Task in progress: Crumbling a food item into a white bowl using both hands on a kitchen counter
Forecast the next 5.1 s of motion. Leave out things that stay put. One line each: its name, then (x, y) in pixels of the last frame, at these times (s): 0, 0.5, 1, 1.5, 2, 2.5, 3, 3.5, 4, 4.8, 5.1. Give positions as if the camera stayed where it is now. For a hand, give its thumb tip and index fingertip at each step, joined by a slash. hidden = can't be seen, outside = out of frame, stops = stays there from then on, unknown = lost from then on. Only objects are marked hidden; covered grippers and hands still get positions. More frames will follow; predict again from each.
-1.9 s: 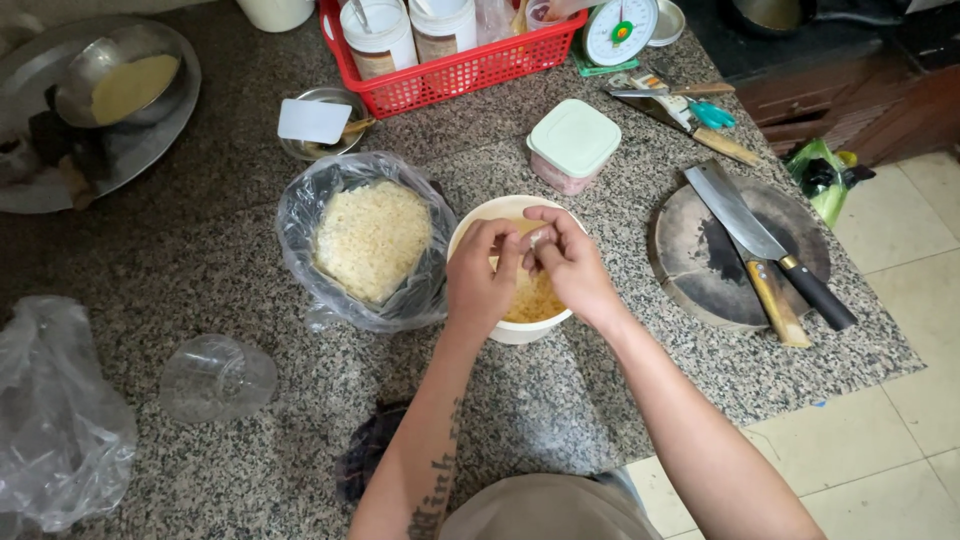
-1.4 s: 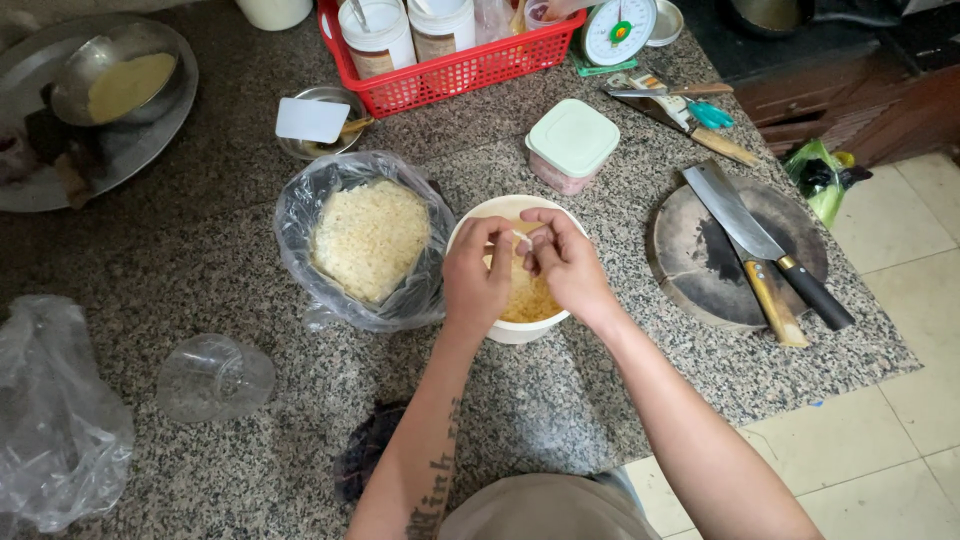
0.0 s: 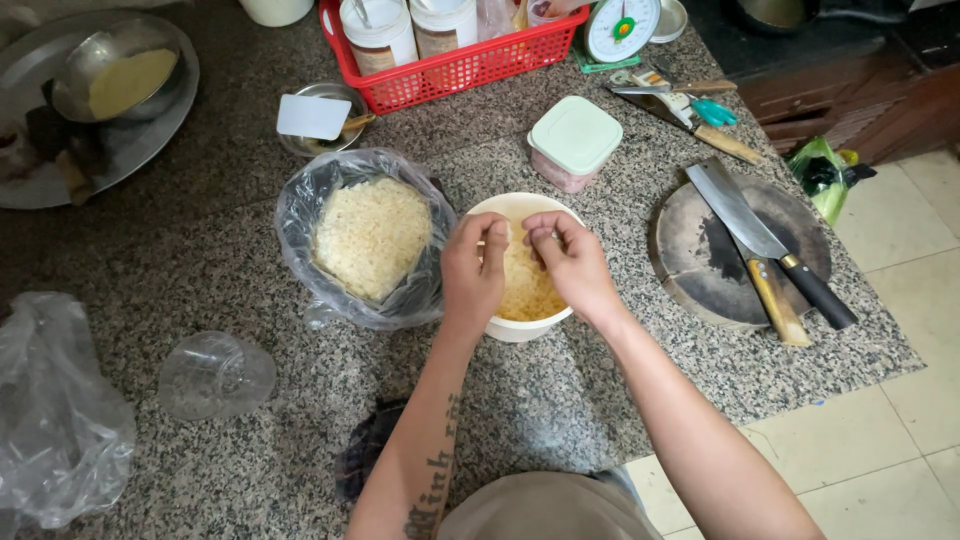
left hand: (497, 223)/(503, 224) (485, 223)/(493, 224) (495, 222)/(495, 228) (509, 228)/(512, 228) (540, 255)/(537, 227) (516, 233)/(519, 230) (515, 230)/(514, 229) (503, 223)/(510, 227) (518, 236)/(514, 234) stops
right hand: (540, 231)/(525, 225) (544, 227)/(533, 235) (557, 216)/(544, 229) (546, 217)/(537, 233) (567, 208)/(540, 200) (534, 239)/(518, 222) (526, 237)/(521, 232) (520, 240)/(531, 221) (528, 228)/(522, 231) (534, 229)/(525, 235) (530, 235)/(524, 236)

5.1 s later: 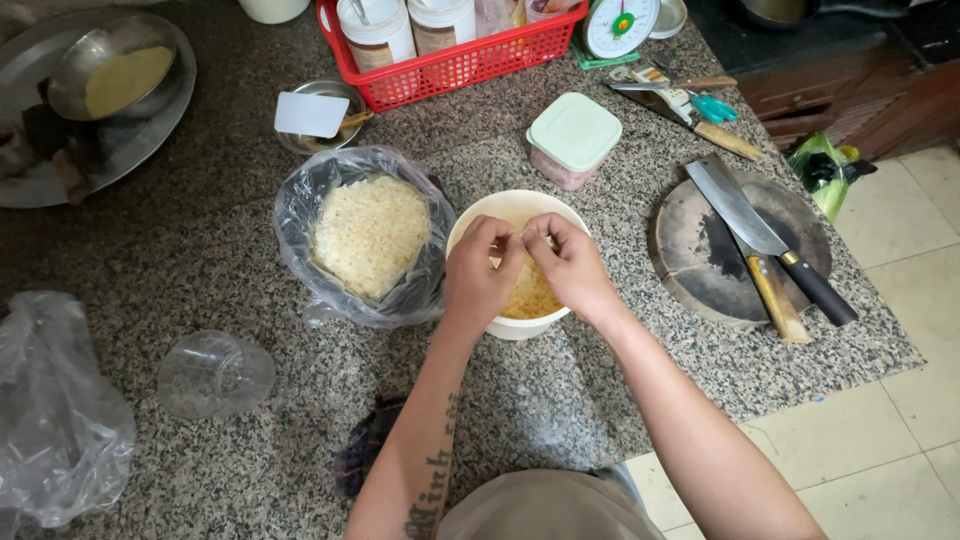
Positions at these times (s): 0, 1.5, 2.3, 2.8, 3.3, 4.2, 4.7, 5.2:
left hand: (517, 240)/(513, 240) (520, 239)/(518, 233) (483, 224)/(489, 227) (495, 223)/(499, 224) (511, 229)/(510, 232) (486, 221)/(499, 228) (496, 223)/(498, 224) (527, 250)/(527, 238)
right hand: (529, 233)/(523, 235) (536, 242)/(525, 204) (547, 217)/(536, 225) (539, 221)/(533, 225) (522, 232)/(519, 226) (540, 218)/(529, 230) (525, 230)/(526, 227) (535, 228)/(524, 201)

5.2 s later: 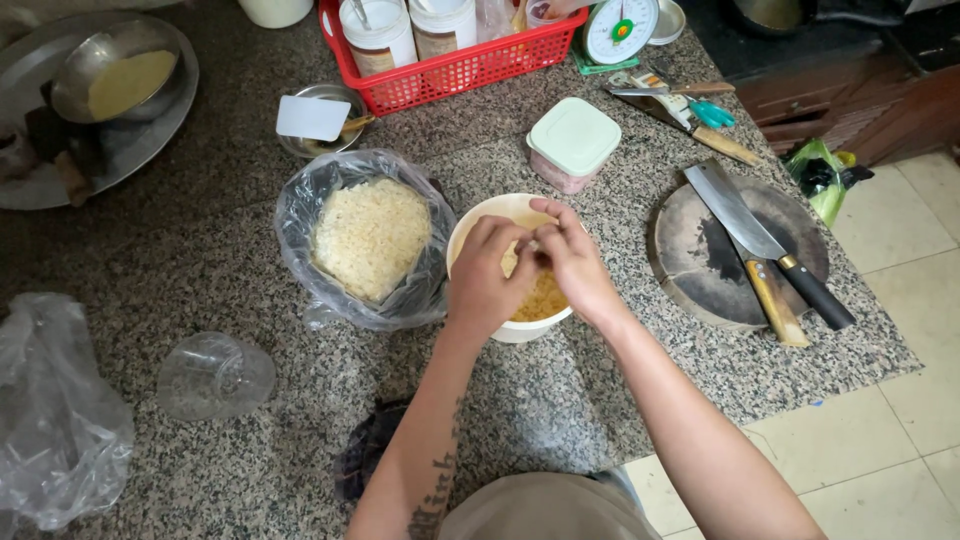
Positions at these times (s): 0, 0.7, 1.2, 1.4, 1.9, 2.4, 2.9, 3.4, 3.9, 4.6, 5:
left hand: (527, 251)/(527, 240) (529, 249)/(527, 237) (521, 242)/(519, 237) (517, 238)/(517, 236) (497, 227)/(500, 224) (511, 233)/(509, 222) (513, 238)/(511, 237) (502, 231)/(501, 230) (507, 231)/(509, 229) (500, 231)/(499, 231) (505, 236)/(498, 228)
right hand: (535, 229)/(523, 203) (540, 233)/(525, 209) (530, 245)/(518, 210) (533, 242)/(523, 206) (547, 229)/(527, 219) (526, 235)/(520, 232) (522, 234)/(520, 232) (544, 227)/(533, 233) (523, 232)/(520, 227) (546, 226)/(535, 228) (528, 249)/(537, 214)

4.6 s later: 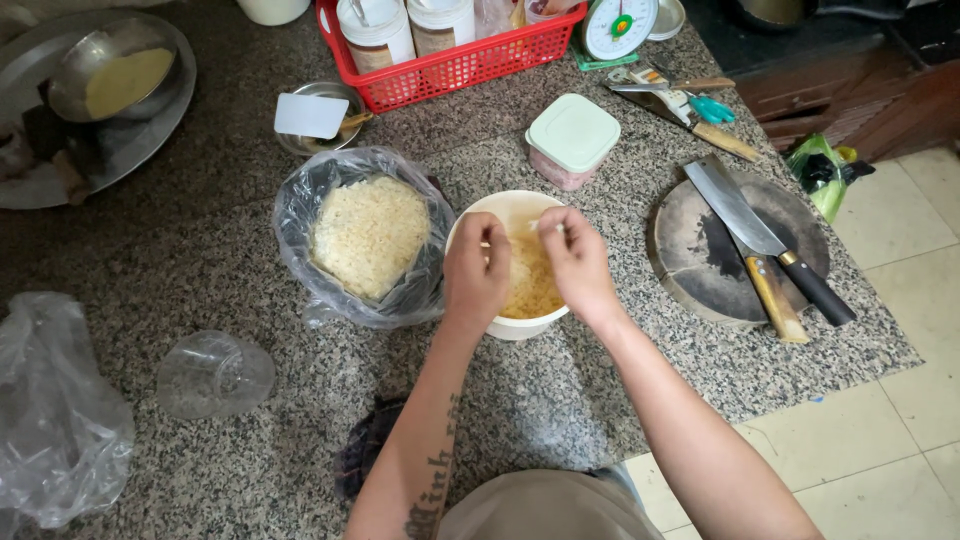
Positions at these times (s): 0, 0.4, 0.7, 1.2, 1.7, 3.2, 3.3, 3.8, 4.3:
left hand: (500, 229)/(499, 228) (505, 234)/(497, 225) (525, 243)/(527, 233) (503, 227)/(504, 228) (486, 219)/(496, 223) (515, 232)/(514, 233) (505, 228)/(506, 227) (510, 229)/(514, 228) (513, 234)/(511, 233)
right hand: (546, 223)/(535, 225) (528, 247)/(537, 211) (535, 242)/(525, 203) (544, 230)/(528, 205) (536, 223)/(527, 229) (533, 240)/(524, 201) (542, 237)/(532, 203) (521, 236)/(516, 236) (519, 239)/(518, 234)

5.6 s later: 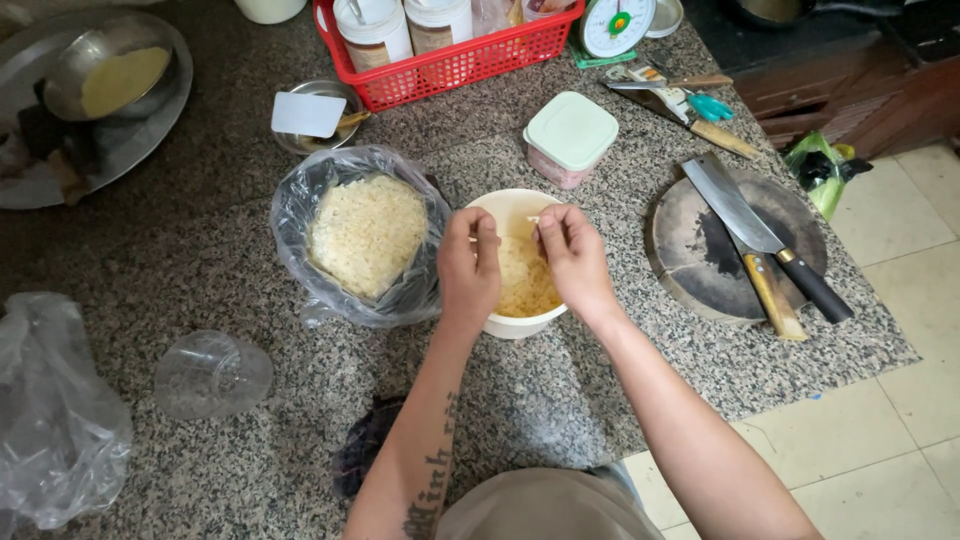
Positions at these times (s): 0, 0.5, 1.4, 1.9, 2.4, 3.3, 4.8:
left hand: (482, 220)/(488, 219) (519, 234)/(517, 232) (511, 238)/(508, 221) (508, 231)/(511, 225) (520, 236)/(516, 231) (518, 235)/(515, 235) (516, 239)/(510, 239)
right hand: (548, 216)/(535, 228) (525, 230)/(523, 229) (545, 242)/(536, 201) (541, 228)/(524, 216) (529, 229)/(523, 228) (526, 230)/(523, 232) (527, 241)/(521, 240)

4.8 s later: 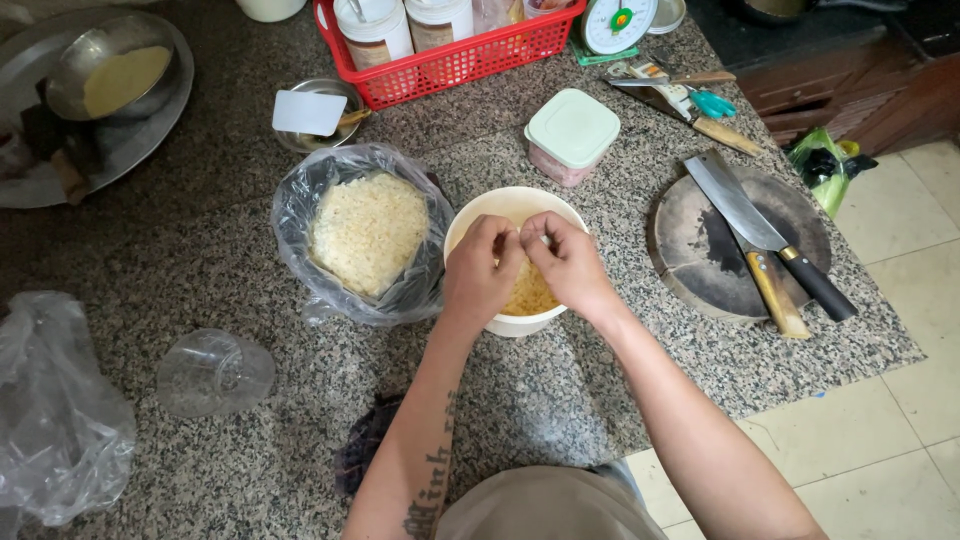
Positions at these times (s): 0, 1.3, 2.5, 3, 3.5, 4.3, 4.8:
left hand: (515, 237)/(509, 237) (508, 232)/(506, 233) (507, 231)/(510, 231) (511, 235)/(509, 235) (509, 233)/(507, 235) (498, 227)/(503, 240) (521, 240)/(519, 234)
right hand: (526, 239)/(520, 238) (525, 232)/(522, 232) (522, 237)/(523, 225) (528, 231)/(524, 235) (525, 230)/(522, 221) (549, 238)/(530, 209) (532, 234)/(527, 195)

